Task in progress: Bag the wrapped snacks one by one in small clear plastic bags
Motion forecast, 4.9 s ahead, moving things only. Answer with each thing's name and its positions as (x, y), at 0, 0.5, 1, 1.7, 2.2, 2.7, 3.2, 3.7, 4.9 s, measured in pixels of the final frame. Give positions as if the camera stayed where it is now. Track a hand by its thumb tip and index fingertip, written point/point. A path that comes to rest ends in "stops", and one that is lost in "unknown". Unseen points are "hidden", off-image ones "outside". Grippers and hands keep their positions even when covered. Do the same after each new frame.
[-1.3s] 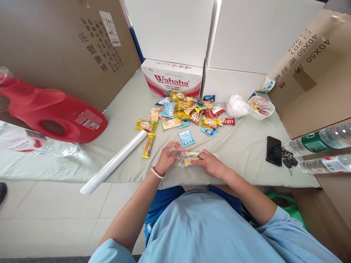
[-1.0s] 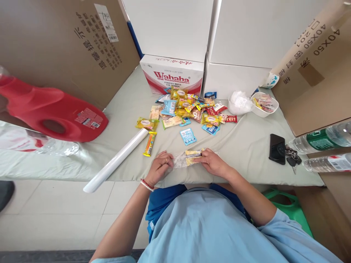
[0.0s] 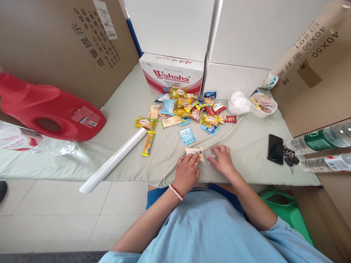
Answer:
yellow wrapped snack: (194, 153) (188, 151) (194, 150) (242, 117) (264, 103) (262, 104) (267, 105) stops
small clear plastic bag: (200, 154) (189, 151) (194, 150) (242, 117) (264, 103) (262, 104) (267, 105) stops
small clear plastic bag: hidden hidden hidden hidden hidden hidden hidden (202, 144) (201, 155)
left hand: (196, 167)/(203, 157) (193, 168)/(200, 160) (194, 154)/(194, 148) (175, 165)/(180, 160) (175, 163)/(178, 161) (175, 164)/(178, 161) (175, 164)/(178, 162) (194, 162)/(194, 156) (189, 159)/(188, 165)
right hand: (210, 155)/(210, 151) (194, 149)/(192, 151) (198, 151)/(195, 146) unknown

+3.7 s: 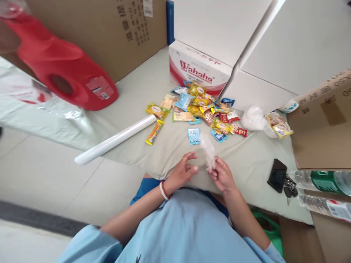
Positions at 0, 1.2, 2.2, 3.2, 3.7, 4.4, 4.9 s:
small clear plastic bag: (208, 150) (204, 161) (211, 166) (201, 159) (200, 160) (207, 170) (201, 167)
left hand: (196, 167)/(197, 160) (192, 162)/(189, 167) (200, 165)/(195, 167) (174, 163)/(170, 164) (173, 169)/(171, 171) (186, 164)/(185, 165) (185, 168)/(195, 158)
right hand: (214, 160)/(214, 162) (215, 165)/(214, 166) (225, 170)/(224, 170) (216, 145)/(213, 145) (205, 143)/(203, 146) (231, 191)/(225, 187) (214, 183)/(211, 170)

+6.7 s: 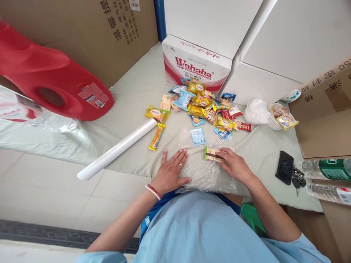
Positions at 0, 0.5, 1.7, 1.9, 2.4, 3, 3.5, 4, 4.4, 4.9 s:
small clear plastic bag: (204, 172) (202, 173) (202, 173) (201, 173) (202, 172) (200, 172) (209, 156) (209, 155) (209, 156) (206, 155)
green-edged cracker packet: (214, 156) (204, 156) (198, 156) (197, 155) (202, 156) stops
left hand: (191, 179)/(190, 154) (191, 180)/(189, 155) (189, 177)/(189, 155) (189, 176)/(190, 156) (189, 177)/(189, 155) (179, 179)/(188, 163) (182, 160)/(181, 163) (183, 151)/(188, 146) (191, 149)/(192, 143) (190, 147)/(191, 141)
right hand: (221, 162)/(214, 153) (193, 133)/(188, 131) (201, 169)/(201, 151) (202, 164)/(198, 152) (206, 165)/(203, 152) (212, 177)/(209, 159) (231, 168)/(229, 171) (211, 140)/(212, 129) (207, 141)/(206, 140) (207, 148)/(203, 148)

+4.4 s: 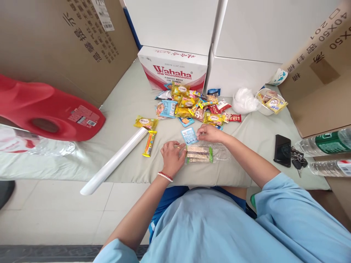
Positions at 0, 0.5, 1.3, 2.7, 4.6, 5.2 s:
small clear plastic bag: (203, 153) (198, 154) (194, 158) (190, 155) hidden (269, 87)
green-edged cracker packet: (199, 154) (199, 154) (193, 158) (190, 155) hidden (269, 87)
left hand: (184, 150)/(184, 143) (183, 148)/(184, 142) (183, 159)/(178, 154) (184, 157)/(185, 152) (192, 164)/(197, 160) (193, 163)/(197, 159)
right hand: (198, 139)/(198, 138) (198, 146)/(194, 147) (198, 168)/(191, 165) (197, 157)/(195, 157) unknown

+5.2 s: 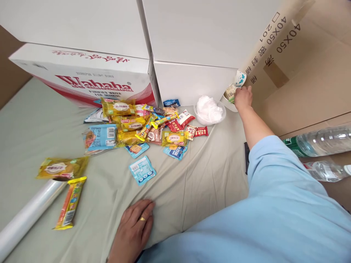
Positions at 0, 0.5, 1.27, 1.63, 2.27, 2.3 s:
small clear plastic bag: hidden hidden hidden (203, 106) (233, 101) (227, 109)
left hand: (150, 214)/(156, 205) (150, 213)/(156, 205) (148, 215)/(158, 203) (147, 216)/(156, 207) (144, 219)/(152, 214) (142, 221)/(150, 215)
right hand: (235, 92)/(234, 94) (248, 96)/(247, 93) (221, 123)/(217, 121) (206, 109)/(204, 102) (240, 105)/(241, 108) (233, 116)/(234, 119)

